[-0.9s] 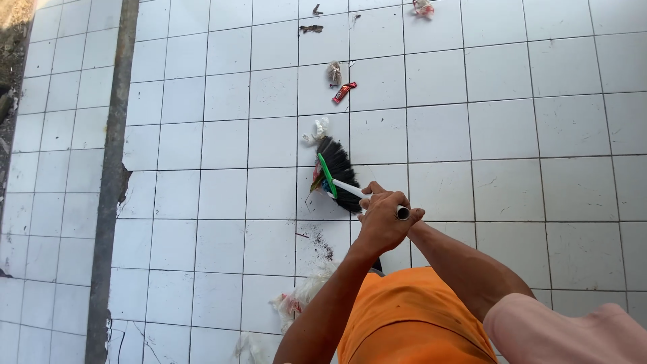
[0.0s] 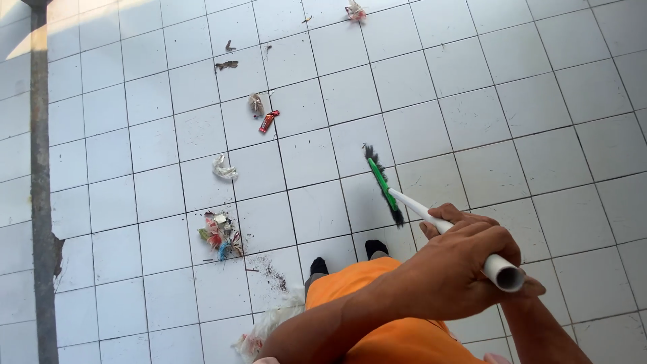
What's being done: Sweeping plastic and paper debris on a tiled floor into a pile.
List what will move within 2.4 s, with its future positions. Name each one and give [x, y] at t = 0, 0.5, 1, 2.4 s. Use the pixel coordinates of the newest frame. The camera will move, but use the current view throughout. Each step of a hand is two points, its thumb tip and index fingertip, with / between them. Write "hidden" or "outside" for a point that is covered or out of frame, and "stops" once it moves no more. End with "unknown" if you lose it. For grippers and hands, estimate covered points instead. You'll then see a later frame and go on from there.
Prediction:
green broom with black bristles and white handle: [402, 199] [339, 195] [199, 228] [332, 100]
left hand: [535, 295]/[506, 268] [380, 225]/[370, 227] [284, 216]/[274, 216] [379, 111]/[372, 116]
right hand: [421, 232]/[427, 229] [347, 211]/[357, 211] [239, 230]/[245, 222] [346, 122]/[349, 124]

